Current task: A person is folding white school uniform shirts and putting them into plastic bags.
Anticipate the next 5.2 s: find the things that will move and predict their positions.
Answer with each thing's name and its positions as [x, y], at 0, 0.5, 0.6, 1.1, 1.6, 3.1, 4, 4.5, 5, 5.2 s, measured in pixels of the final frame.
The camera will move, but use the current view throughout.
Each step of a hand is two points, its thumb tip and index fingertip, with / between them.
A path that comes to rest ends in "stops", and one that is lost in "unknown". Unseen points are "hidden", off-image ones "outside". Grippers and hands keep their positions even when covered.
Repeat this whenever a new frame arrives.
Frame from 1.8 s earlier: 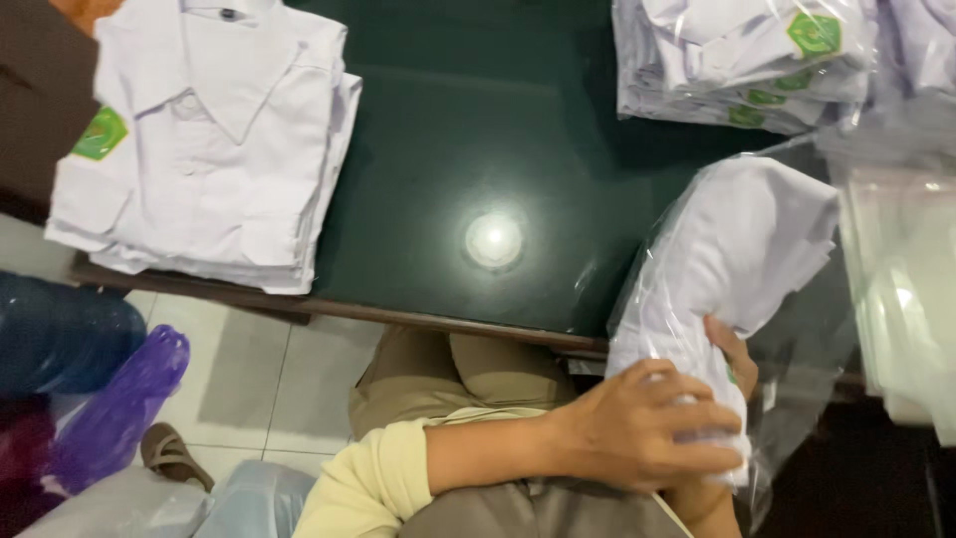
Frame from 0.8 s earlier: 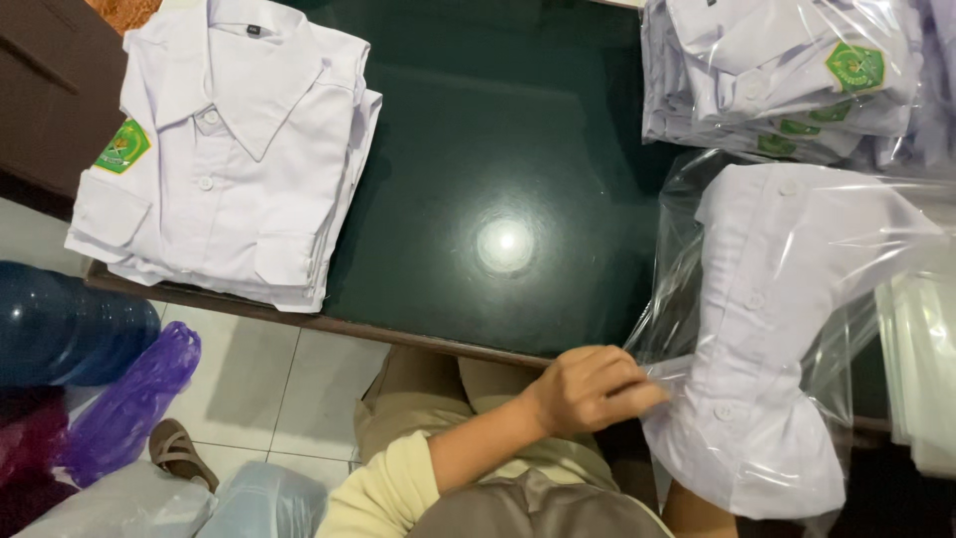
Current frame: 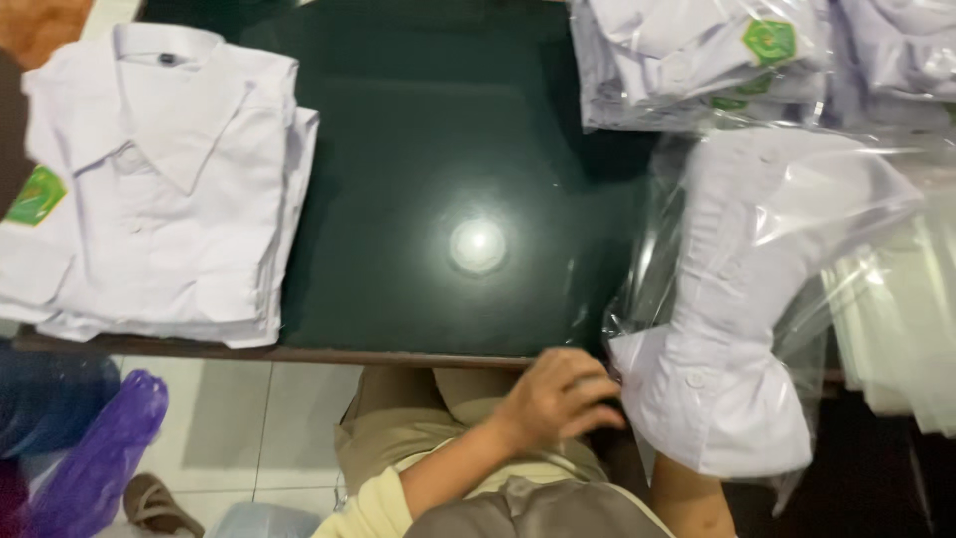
folded white uniform shirt: [742, 299] [727, 296] [714, 291] [546, 285] [561, 287] [534, 274] [554, 278] [546, 280] [507, 280] [510, 291]
clear plastic bag: [735, 299] [718, 301] [720, 295] [562, 285] [567, 288] [547, 284] [555, 291] [543, 284] [512, 280] [512, 289]
left hand: [623, 434]/[619, 397] [600, 411]/[609, 407] [602, 426]/[609, 410] [488, 340]/[498, 318] [547, 357]/[516, 327] [511, 324]/[458, 298] [541, 469]/[521, 414] [541, 404]/[536, 392] [535, 406]/[537, 398] [526, 412]/[529, 406]
right hand: [616, 363]/[648, 342] [640, 395]/[647, 383] [683, 366]/[692, 352] [567, 282]/[587, 225] [597, 287]/[626, 230] [482, 288]/[474, 235] [556, 419]/[547, 342] [549, 390]/[532, 328] [533, 371]/[513, 310] [541, 433]/[519, 345]

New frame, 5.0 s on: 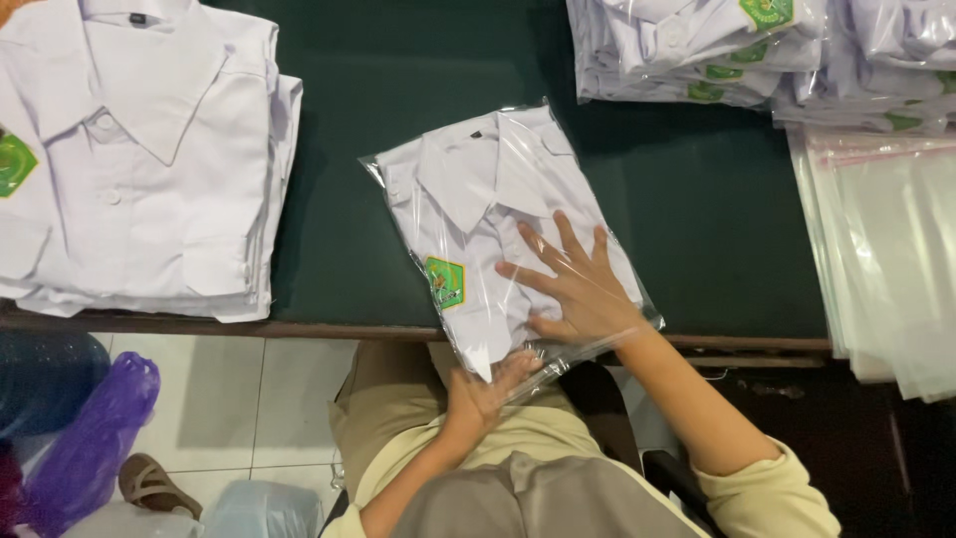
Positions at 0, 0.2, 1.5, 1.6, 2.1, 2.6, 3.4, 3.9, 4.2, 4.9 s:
folded white uniform shirt: [500, 239] [503, 247] [502, 145] [505, 145] [481, 168] [481, 168] [496, 163] [495, 160] [505, 156] [508, 155]
clear plastic bag: [505, 247] [505, 255] [503, 161] [507, 161] [499, 172] [489, 183] [496, 172] stops
left hand: [528, 371]/[530, 365] [519, 377]/[522, 371] [474, 264]/[511, 226] [475, 272]/[504, 237] [457, 351]/[445, 308] [434, 325]/[427, 319] [452, 297]/[449, 294] [515, 280]/[530, 247] [555, 267]/[564, 232] [516, 279]/[529, 235]
right hand: [525, 336]/[506, 276] [534, 396]/[512, 309] [555, 307]/[559, 276] [556, 309]/[561, 277] [636, 300]/[604, 286] [612, 295]/[599, 294] [595, 271]/[601, 274] [589, 264]/[601, 257] [601, 264]/[609, 251] [604, 259]/[606, 248]

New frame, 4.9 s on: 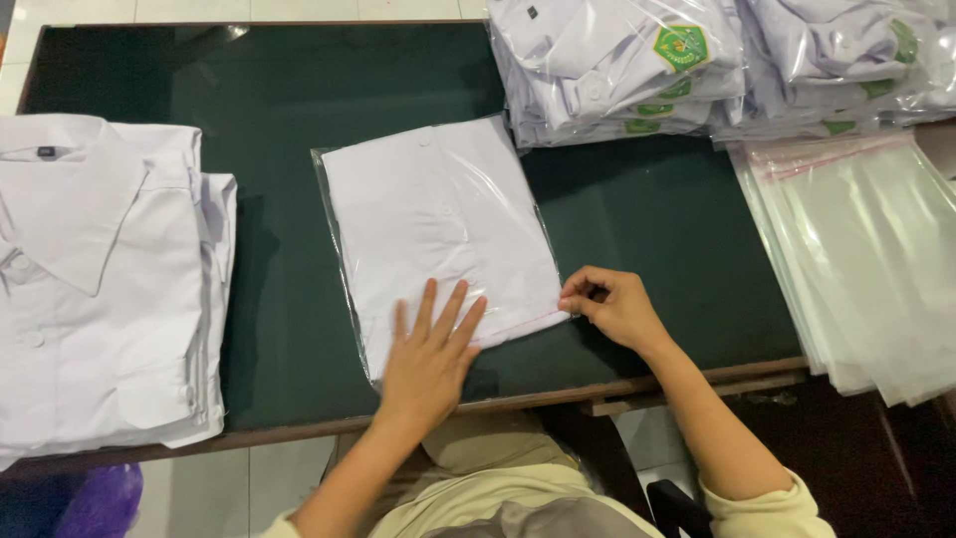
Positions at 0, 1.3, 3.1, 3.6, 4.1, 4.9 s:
folded white uniform shirt: [441, 242] [422, 318] outside outside [627, 8] [631, 29]
clear plastic bag: [441, 242] [422, 317] outside outside [627, 8] [631, 29]
left hand: [476, 353]/[483, 306] [381, 460]/[442, 421] unknown
right hand: [565, 312]/[565, 301] [548, 417]/[550, 394] outside [754, 16]/[744, 17] [556, 122]/outside [595, 91]/[586, 52]

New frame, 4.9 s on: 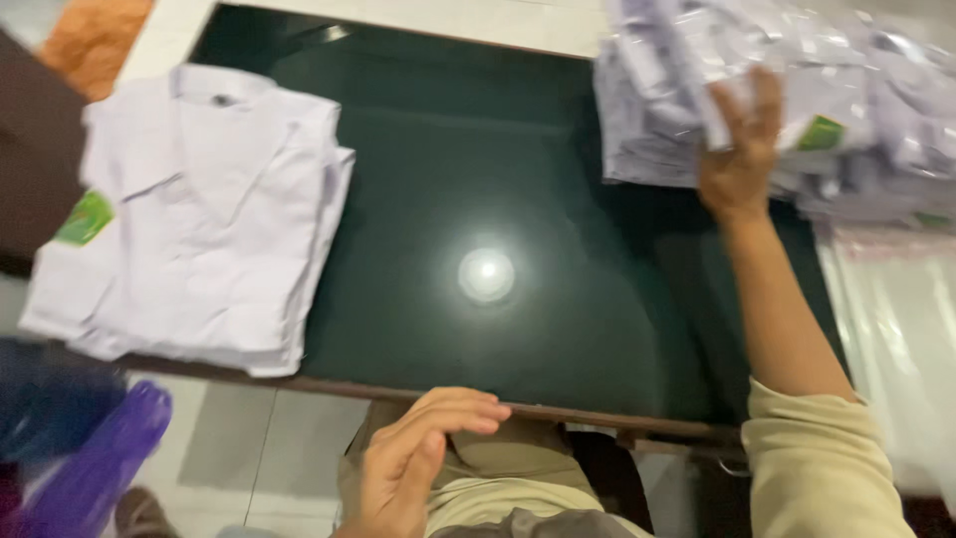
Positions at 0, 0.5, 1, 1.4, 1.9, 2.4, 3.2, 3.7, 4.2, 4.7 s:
folded white uniform shirt: [191, 217] [191, 217] [196, 209] [201, 198] [429, 302] [558, 310] [568, 301] [566, 291] [571, 291] [567, 306]
left hand: [435, 438]/[495, 439] [365, 353]/[342, 301] [276, 349]/[272, 294] [201, 289]/[195, 264] [548, 361]/[534, 323] [522, 321]/[513, 273] [470, 253]/[452, 253] [457, 245]/[451, 244] [442, 247]/[451, 237] [398, 231]/[401, 217]
right hand: [712, 133]/[717, 97] [645, 153]/[695, 95] [607, 313]/[604, 275] [611, 307]/[611, 274] [575, 279]/[529, 290] [631, 296]/[624, 268] [541, 340]/[576, 265] [503, 409]/[505, 342] [531, 405]/[508, 369] [936, 319]/[951, 320]

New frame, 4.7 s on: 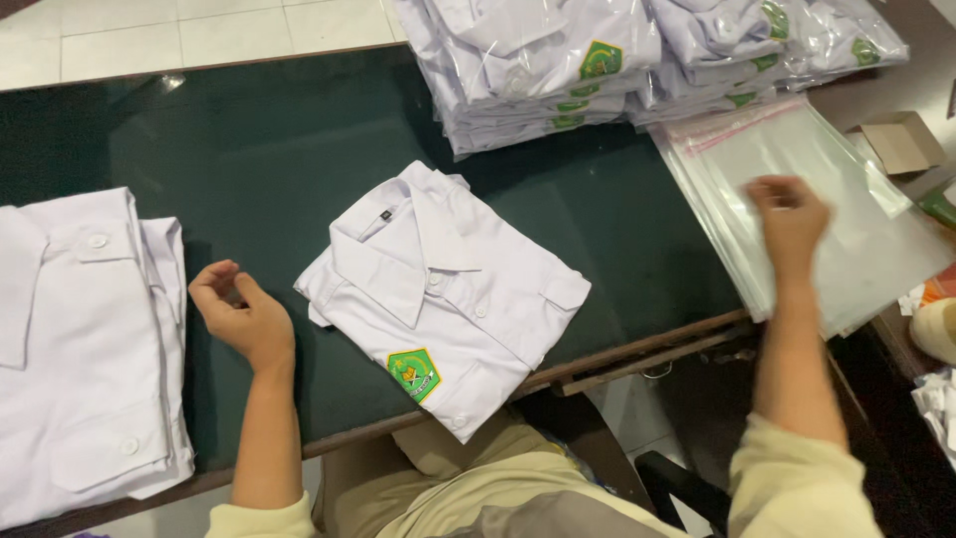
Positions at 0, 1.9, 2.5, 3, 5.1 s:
clear plastic bag: [822, 209] [798, 136] [373, 245] [417, 229] [58, 259]
left hand: [236, 291]/[232, 277] [238, 286]/[231, 277] [171, 292]/[280, 236] [314, 271]/[320, 255] [257, 276]/[230, 291]
right hand: [745, 190]/[755, 187] [833, 165]/[825, 160] [400, 360]/[358, 353] [428, 350]/[402, 333] [488, 294]/[520, 257]

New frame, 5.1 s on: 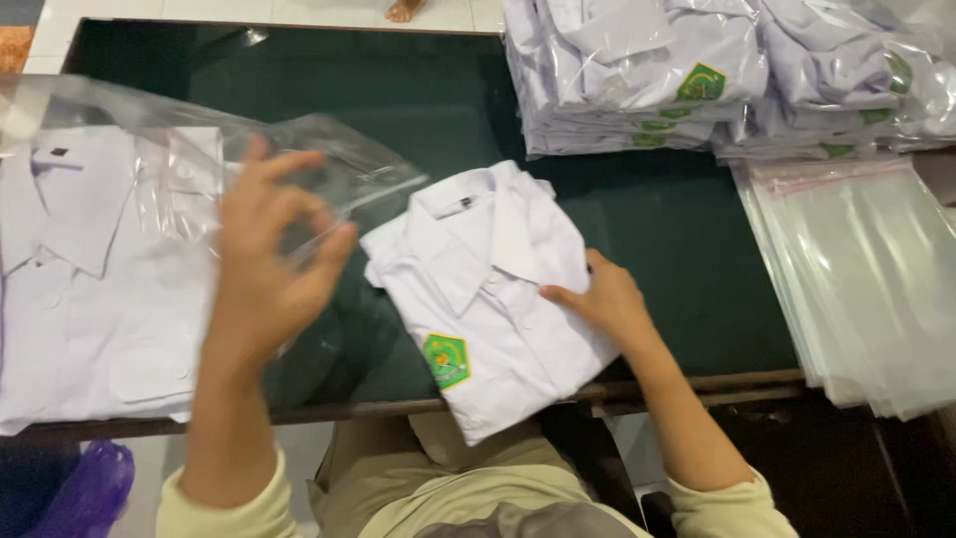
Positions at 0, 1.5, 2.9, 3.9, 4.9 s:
folded white uniform shirt: [490, 299] [585, 313] [596, 320] [678, 341] [617, 401]
clear plastic bag: [194, 187] [343, 211] [343, 211] [393, 253] [407, 260]
left hand: [353, 238]/[327, 248] [565, 310]/[507, 303] [556, 360]/[550, 322] [415, 374]/[434, 351] [457, 319]/[466, 319]
right hand: [546, 299]/[582, 269] [603, 296]/[639, 279] [592, 351]/[605, 290] [682, 356]/[674, 341] [620, 402]/[600, 389]

